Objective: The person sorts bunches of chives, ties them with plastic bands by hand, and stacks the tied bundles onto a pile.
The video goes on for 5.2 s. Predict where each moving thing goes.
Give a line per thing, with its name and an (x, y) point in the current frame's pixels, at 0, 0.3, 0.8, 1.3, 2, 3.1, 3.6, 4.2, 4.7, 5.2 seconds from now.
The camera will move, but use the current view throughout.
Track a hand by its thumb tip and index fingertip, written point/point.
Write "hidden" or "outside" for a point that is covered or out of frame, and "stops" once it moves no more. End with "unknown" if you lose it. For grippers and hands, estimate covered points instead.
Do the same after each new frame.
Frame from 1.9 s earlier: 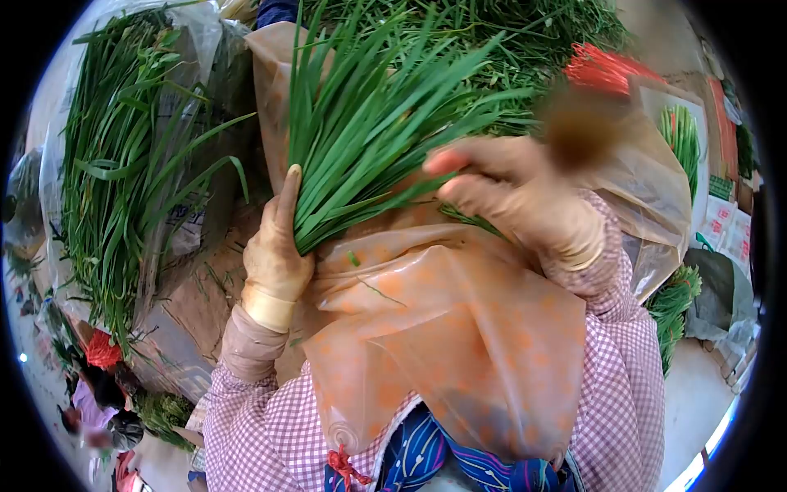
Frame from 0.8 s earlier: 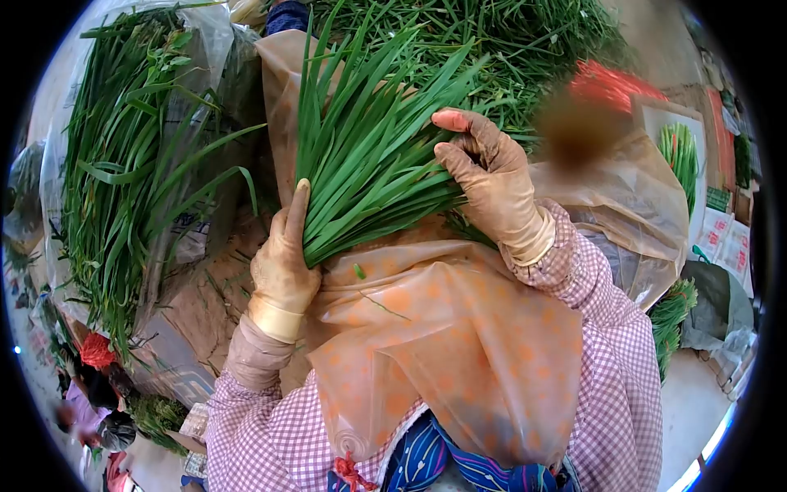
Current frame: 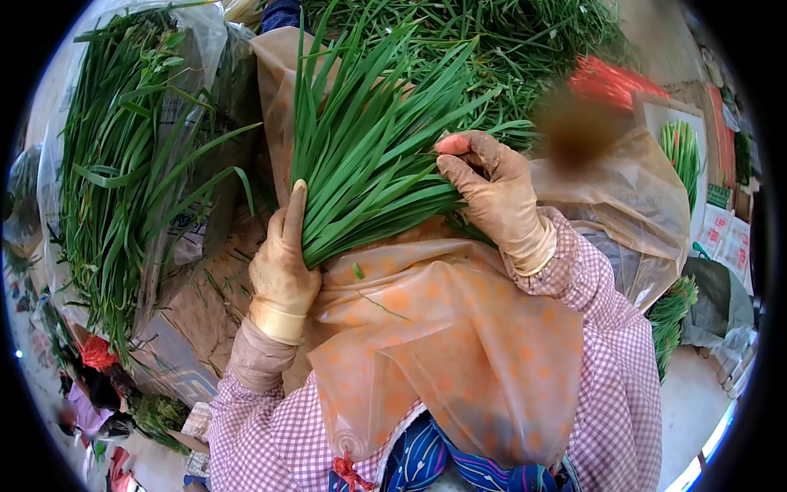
bunch of green chives: (360, 166) (361, 168) (365, 167) (366, 169) (362, 171) (376, 166) (383, 166) (385, 166) (254, 116) (397, 123)
left hand: (310, 249)/(299, 182) (309, 248)/(300, 184) (307, 249)/(296, 185) (305, 259)/(296, 187) (308, 250)/(297, 186) (296, 250)/(302, 187) (296, 245)/(301, 186) (293, 236)/(300, 178) (276, 249)/(285, 188) (353, 293)/(379, 239)
right hand: (440, 162)/(442, 147) (429, 171)/(427, 159) (448, 231)/(442, 215) (463, 192)/(471, 163) (452, 163)/(448, 146) (473, 117)/(471, 118) (446, 24)/(438, 46) (411, 22)/(400, 24) (512, 50)/(512, 36) (393, 282)/(329, 280)

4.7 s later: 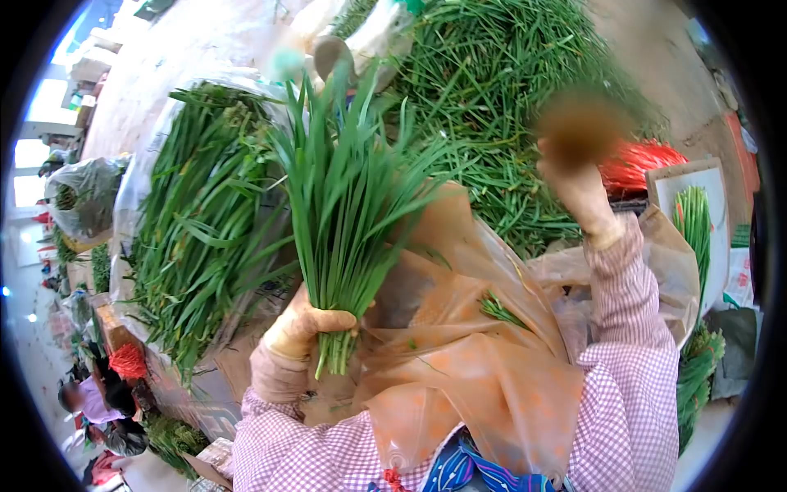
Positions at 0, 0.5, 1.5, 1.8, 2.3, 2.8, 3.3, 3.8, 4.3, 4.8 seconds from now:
bunch of green chives: (344, 221) (449, 240) (584, 241) (514, 215) (511, 226) (509, 232) (502, 228) (496, 217) (494, 223) (596, 232)
left hand: (354, 322)/(363, 278) (407, 359)/(429, 321) (534, 206)/(539, 182) (442, 150)/(443, 143) (435, 159)/(442, 151) (436, 162)/(442, 154) (424, 161)/(435, 154) (412, 160)/(422, 154) (421, 163)/(425, 140) (599, 215)/(603, 155)
right hand: (539, 162)/(539, 147) (438, 352)/(395, 346) (520, 210)/(529, 182) (679, 225)/(670, 194) (687, 278)/(679, 275) (623, 272)/(617, 279) (658, 266)/(646, 268) (603, 301)/(603, 292) (689, 266)/(689, 259) (546, 283)/(631, 205)

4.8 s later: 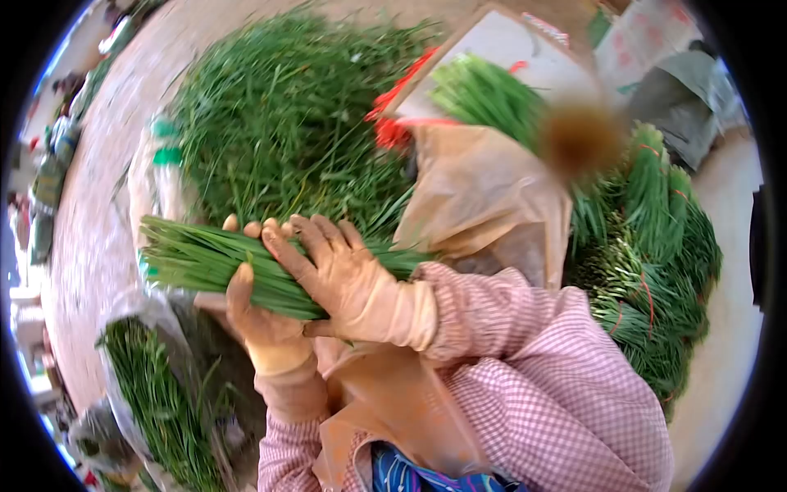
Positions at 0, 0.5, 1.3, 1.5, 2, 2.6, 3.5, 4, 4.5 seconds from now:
bunch of green chives: (277, 268) (585, 64) (506, 92) (503, 98) (519, 102) (506, 99) stops
red plastic band: (424, 122) (434, 122) (447, 121) (433, 128) (443, 122) (483, 86) (444, 93) stops
left hand: (241, 275)/(235, 218) (484, 150)/(462, 111) (459, 125)/(458, 115) (446, 125)/(448, 126) (459, 125)/(458, 116) (492, 107)/(481, 105) (400, 191)/(404, 168) (468, 73)/(468, 61) (467, 84)/(465, 71)
right hand: (305, 319)/(272, 227) (585, 143)/(582, 91) (515, 125)/(525, 64) (511, 139)/(503, 85) (539, 79)/(540, 59) (507, 112)/(512, 84) (501, 92)/(505, 90) (540, 71)/(538, 72) (528, 137)/(521, 108)

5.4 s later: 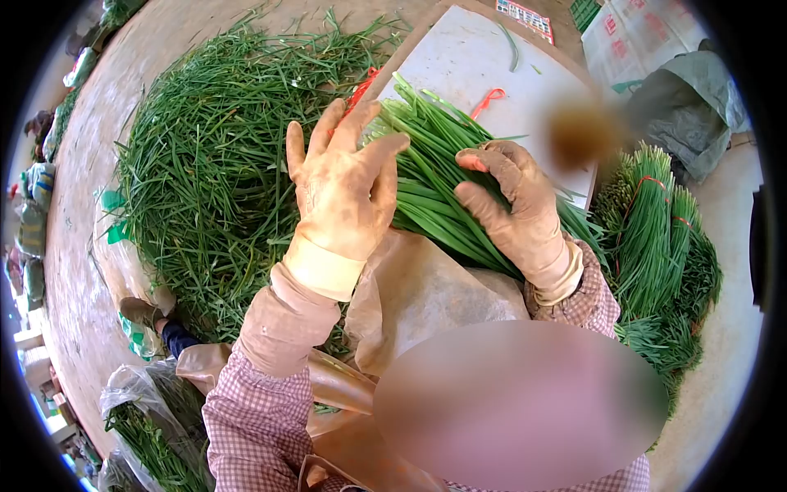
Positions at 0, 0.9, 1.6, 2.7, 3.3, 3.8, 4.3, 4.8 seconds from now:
bunch of green chives: (461, 191) (467, 191) (477, 197) (460, 189) (448, 177) (456, 180) stops
left hand: (381, 159)/(397, 136) (382, 170)/(414, 153) (449, 134)/(422, 127) (127, 170)/(154, 172) (379, 95)/(397, 87) (279, 157)/(281, 131) (394, 156)/(394, 144) (417, 131)/(401, 130)
right hand: (467, 190)/(470, 164) (471, 163)/(475, 146) (498, 158)/(488, 148) (474, 178)/(478, 163) (444, 246)/(469, 140) (440, 235)/(439, 148) (430, 222)/(464, 135) (459, 182)/(466, 136)

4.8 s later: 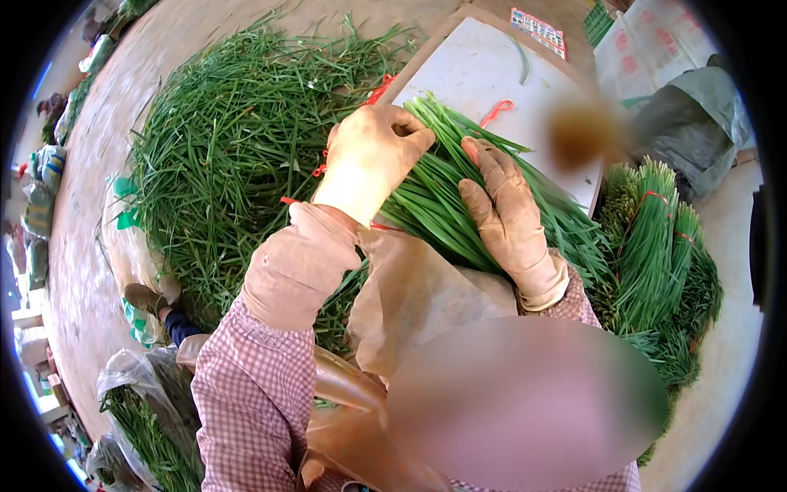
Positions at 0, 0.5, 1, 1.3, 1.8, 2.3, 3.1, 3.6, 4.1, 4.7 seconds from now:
bunch of green chives: (461, 187) (456, 189) (446, 187) (454, 185) (455, 190) (462, 191) (465, 200) (477, 200) (476, 190) (470, 188)
left hand: (428, 138)/(413, 136) (306, 82)/(303, 79) (396, 95)/(416, 96) (372, 139)/(369, 129) (384, 168)/(381, 153) (393, 156)/(404, 132) (414, 161)/(432, 139) (418, 170)/(425, 152) (450, 181)/(445, 178) (402, 201)/(399, 189)
right hand: (465, 187)/(473, 145) (466, 183)/(461, 149) (454, 231)/(474, 142) (449, 230)/(475, 140) (442, 239)/(469, 146) (467, 201)/(477, 152) (473, 185)/(489, 151) (507, 169)/(504, 167) (473, 212)/(481, 200) (469, 209)/(473, 191)

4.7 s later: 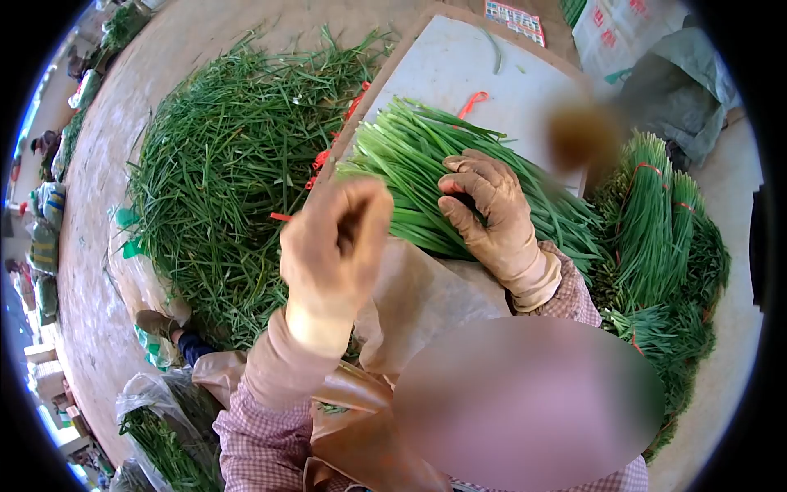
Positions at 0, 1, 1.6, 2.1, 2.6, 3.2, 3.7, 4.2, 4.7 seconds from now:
bunch of green chives: (449, 182) (491, 201) (485, 198) (480, 204) (482, 200) (473, 203) (418, 201) stops
left hand: (377, 203)/(372, 191) (457, 151)/(471, 123) (438, 134)/(443, 127) (438, 135)/(443, 127) (437, 137)/(442, 124) (429, 145)/(445, 116) (370, 153)/(374, 123) (186, 452)/(170, 439) (146, 462)/(137, 461)
right hand: (449, 203)/(450, 184) (493, 143)/(497, 139) (534, 113)/(526, 115) (494, 161)/(491, 145) (584, 46)/(560, 27) (480, 187)/(469, 170) (546, 62)/(530, 56) (197, 393)/(183, 374) (194, 486)/(191, 480)

